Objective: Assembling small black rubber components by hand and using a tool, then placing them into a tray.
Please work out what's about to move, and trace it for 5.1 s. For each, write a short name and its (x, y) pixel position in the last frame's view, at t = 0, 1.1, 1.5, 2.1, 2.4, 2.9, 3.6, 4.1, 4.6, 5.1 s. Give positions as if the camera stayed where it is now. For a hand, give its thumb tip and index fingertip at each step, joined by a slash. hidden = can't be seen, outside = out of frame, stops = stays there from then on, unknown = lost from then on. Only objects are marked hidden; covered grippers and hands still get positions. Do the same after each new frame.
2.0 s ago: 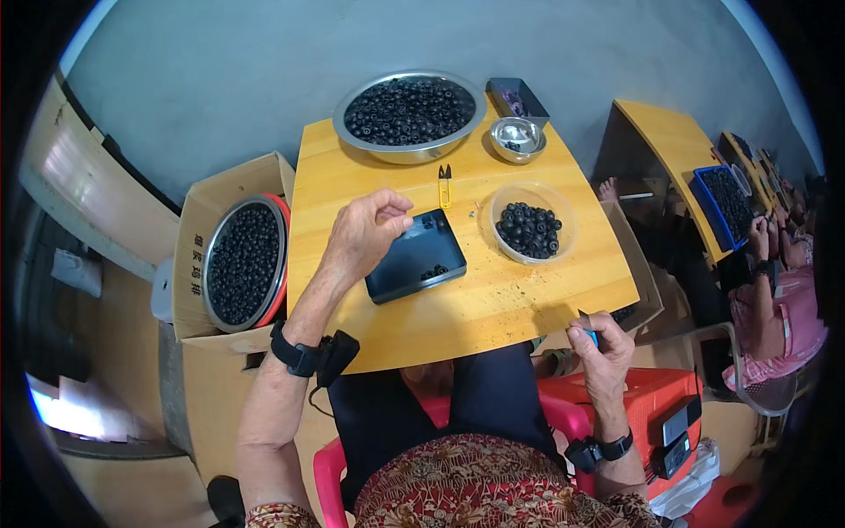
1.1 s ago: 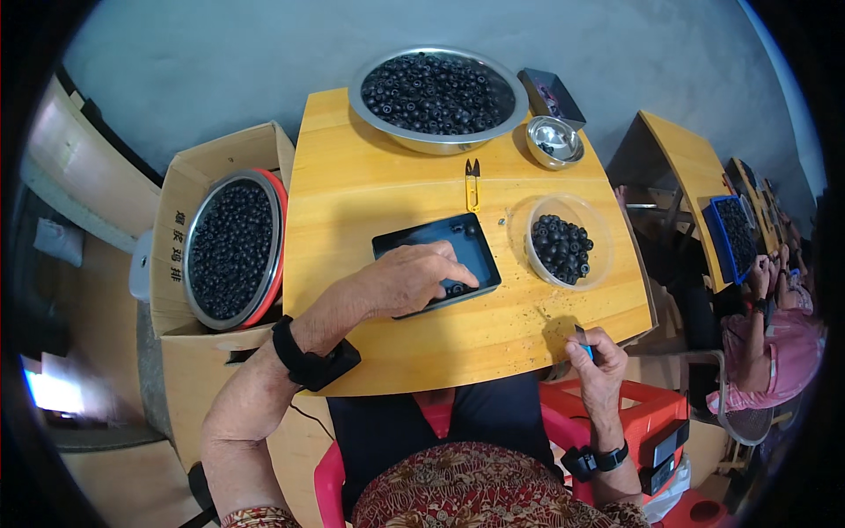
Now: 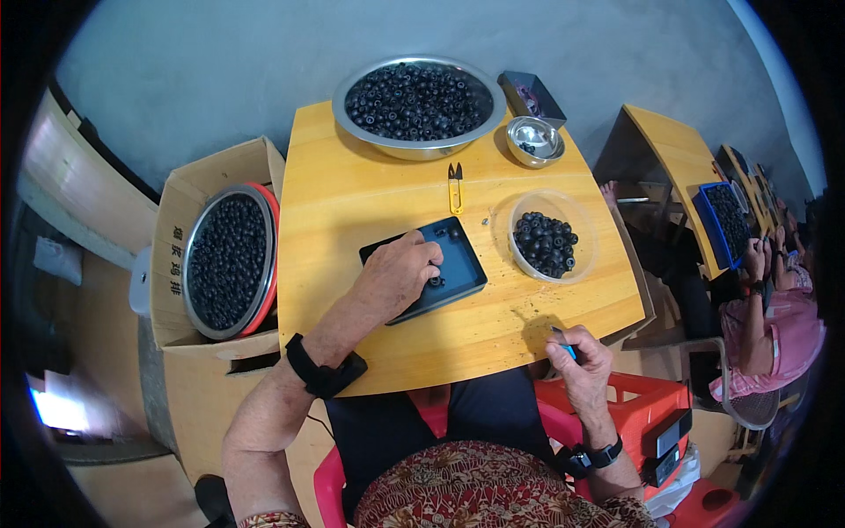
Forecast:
blue-handled knife: (564, 343) (580, 393) (577, 403) (563, 415) (596, 396) (591, 399) (586, 406) stops
small black rubber component: (432, 264) (536, 369) (548, 388) (545, 388) (552, 389) (557, 390) (555, 393) (563, 399) (553, 387) (552, 394)
left hand: (432, 271)/(434, 262) (529, 372)/(529, 354) (540, 395)/(543, 377) (540, 401)/(540, 379) (543, 397)/(548, 380) (547, 396)/(554, 378) (547, 406)/(552, 383) (545, 399)/(559, 388) (543, 393)/(549, 377) (543, 397)/(554, 380)
right hand: (550, 349)/(552, 345) (553, 397)/(565, 374) (553, 408)/(566, 388) (556, 410)/(567, 403) (572, 402)/(589, 383) (565, 409)/(577, 388) (560, 409)/(571, 392) stops

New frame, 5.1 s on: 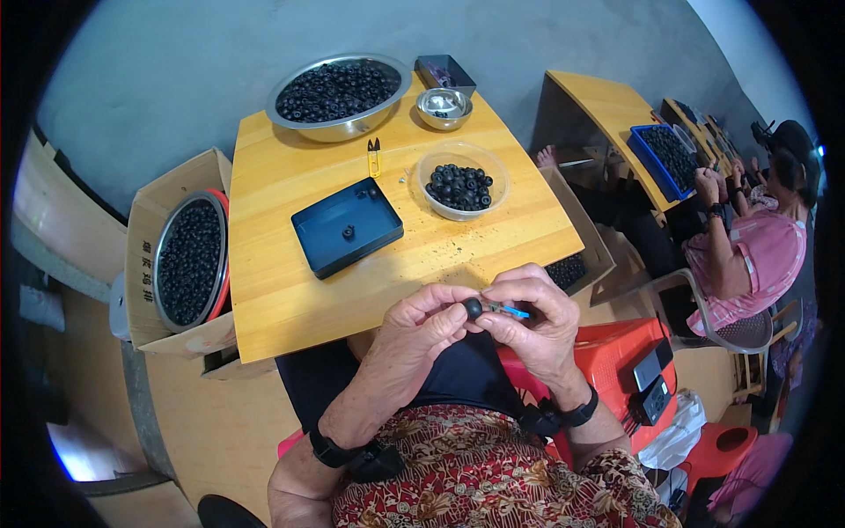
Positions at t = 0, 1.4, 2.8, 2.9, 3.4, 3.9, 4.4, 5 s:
blue-handled knife: (507, 310) (486, 187) (472, 314) (471, 314) (483, 307) (482, 304) (480, 311) (515, 270)
small black rubber component: (349, 232) hidden (448, 286) (447, 286) (450, 291) (459, 296) (463, 300) (461, 308)
left hand: (460, 311)/(472, 296) (351, 227)/(352, 213) (435, 292)/(437, 283) (436, 292)/(437, 284) (436, 296)/(438, 284) (445, 306)/(450, 289) (448, 313)/(451, 294) (455, 315)/(448, 302)
right hand: (481, 322)/(488, 295) (477, 191)/(483, 171) (456, 306)/(459, 290) (457, 307)/(459, 292) (465, 312)/(469, 291) (494, 309)/(490, 279) (494, 315)/(487, 284) (510, 280)/(514, 255)

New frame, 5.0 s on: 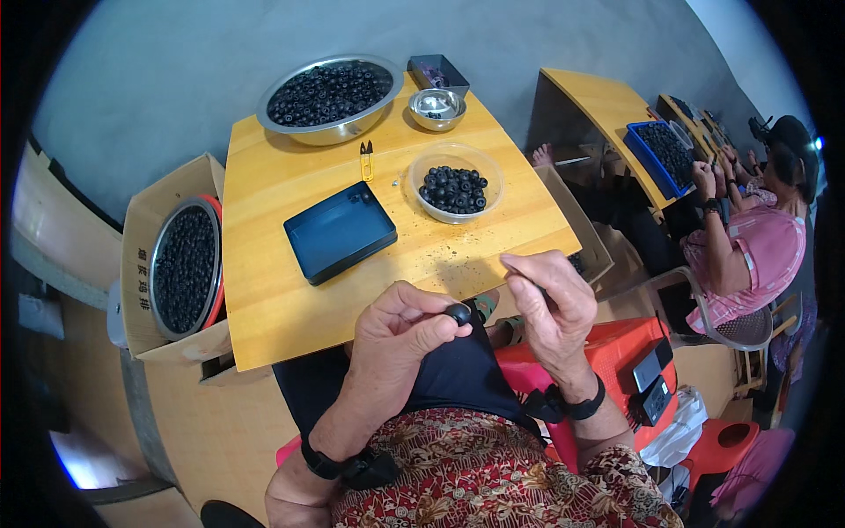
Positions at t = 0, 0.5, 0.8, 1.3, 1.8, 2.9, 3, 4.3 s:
blue-handled knife: (512, 275) (502, 313) (499, 315) (501, 310) (475, 297) (533, 205) (533, 205) (472, 291)
dark teal rectangular tray: (339, 232) (339, 232) (339, 232) (339, 232) (339, 232) (355, 244) (357, 243) (349, 237)
small black rubber component: (457, 314) (468, 317) (469, 321) (465, 317) (459, 285) hidden hidden hidden
small black rubber component: (354, 197) (354, 197) (354, 197) (354, 197) (354, 197) (354, 197) (354, 197) (429, 292)
left hand: (451, 322)/(444, 309) (449, 322)/(448, 310) (449, 319)/(451, 305) (451, 323)/(450, 307) (441, 292)/(439, 277) (313, 232)/(314, 227) (315, 230)/(317, 226) (427, 287)/(424, 284)
right hand: (508, 285)/(511, 259) (471, 331)/(469, 299) (473, 332)/(468, 302) (477, 323)/(472, 301) (468, 303)/(464, 269) (521, 212)/(519, 207) (522, 213)/(519, 208) (449, 303)/(443, 281)

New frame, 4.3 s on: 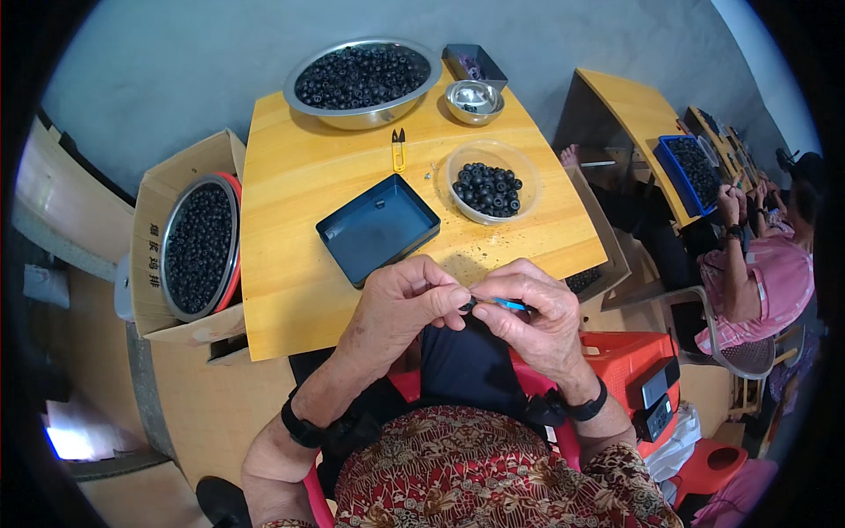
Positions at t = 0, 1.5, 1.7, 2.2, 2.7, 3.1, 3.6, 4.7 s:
blue-handled knife: (504, 304) (530, 323) (530, 333) (532, 342) (531, 331) (530, 334) (529, 339) (530, 322)
small black rubber component: (466, 306) (483, 338) (489, 340) (491, 338) (503, 339) (504, 342) (500, 335) (497, 336)
left hand: (460, 296)/(455, 292) (466, 337)/(471, 316) (469, 336)/(474, 315) (476, 341)/(477, 315) (483, 340)/(482, 317) (482, 338)/(484, 323) (476, 334)/(481, 317) (479, 327)/(480, 316)
right hand: (480, 313)/(476, 291) (512, 335)/(518, 306) (511, 340)/(515, 310) (505, 347)/(503, 326) (501, 345)/(505, 317) (504, 345)/(508, 316) (507, 346)/(505, 317) (503, 331)/(501, 318)

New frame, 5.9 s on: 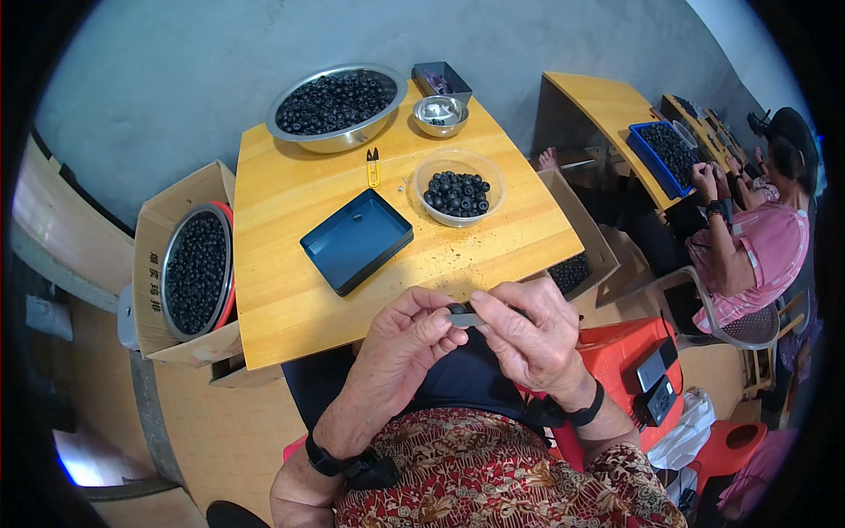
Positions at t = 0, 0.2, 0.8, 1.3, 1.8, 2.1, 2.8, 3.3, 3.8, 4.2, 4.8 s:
blue-handled knife: (474, 319) (473, 313) (506, 310) (503, 318) (493, 309) (486, 310) (451, 282) (488, 163) (502, 176) (513, 177) (394, 208)
clear plastic bowl: (458, 187) (458, 187) (458, 187) (458, 187) (458, 187) (458, 187) (458, 187) (458, 187) (465, 195) (473, 202) (367, 259)
small black rubber component: (458, 310) (461, 323) (466, 312) (463, 316) (464, 316) (464, 314) (450, 292) (491, 176) hidden hidden hidden
left hand: (440, 317)/(447, 303) (442, 320)/(447, 304) (451, 322)/(445, 303) (451, 320)/(453, 303) (447, 314)/(455, 306) (448, 311)/(452, 311) (427, 293)/(432, 293) (316, 263)/(316, 257) (326, 273)/(318, 255) (327, 265)/(321, 249) (316, 289)/(329, 266)
right hand: (484, 325)/(482, 297) (485, 322)/(480, 296) (477, 328)/(476, 302) (475, 330)/(474, 306) (475, 325)/(472, 306) (472, 326)/(471, 303) (453, 303)/(454, 282) (490, 184)/(496, 170) (502, 188)/(509, 179) (513, 197)/(511, 186) (415, 231)/(415, 205)

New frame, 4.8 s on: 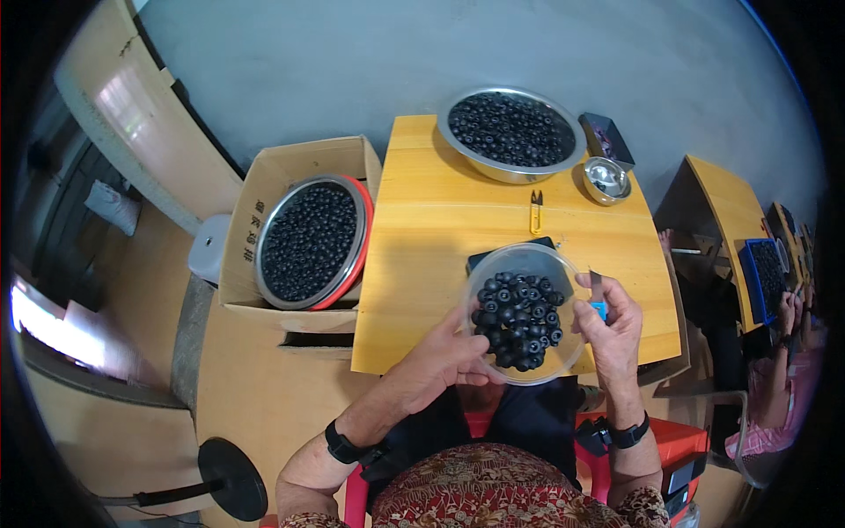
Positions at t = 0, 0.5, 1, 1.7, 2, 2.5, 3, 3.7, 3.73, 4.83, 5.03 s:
blue-handled knife: (598, 300) (600, 299) (607, 307) (607, 313) (587, 324) (616, 290) (614, 271) stops
clear plastic bowl: (526, 314) (307, 238) (288, 231) (284, 190) (457, 250) (474, 241) (521, 265) (572, 116) (562, 109) (522, 106) (519, 113)
left hand: (482, 335)/(482, 303) (299, 263)/(296, 257) (291, 243)/(276, 244) (293, 223)/(263, 199) (426, 285)/(416, 248) (454, 278)/(439, 247) (488, 294)/(484, 264) (506, 162)/(477, 124) (506, 167)/(479, 125) (522, 171)/(489, 121) (521, 163)/(494, 123)
right hand: (579, 305)/(583, 279) (587, 309)/(586, 287) (596, 314)/(592, 302) (592, 321)/(587, 309) (576, 330)/(574, 308) (614, 298)/(617, 281) (601, 297)/(592, 267) (609, 134)/(614, 96) (600, 125)/(602, 85) (531, 114)/(516, 84) (528, 129)/(521, 94)

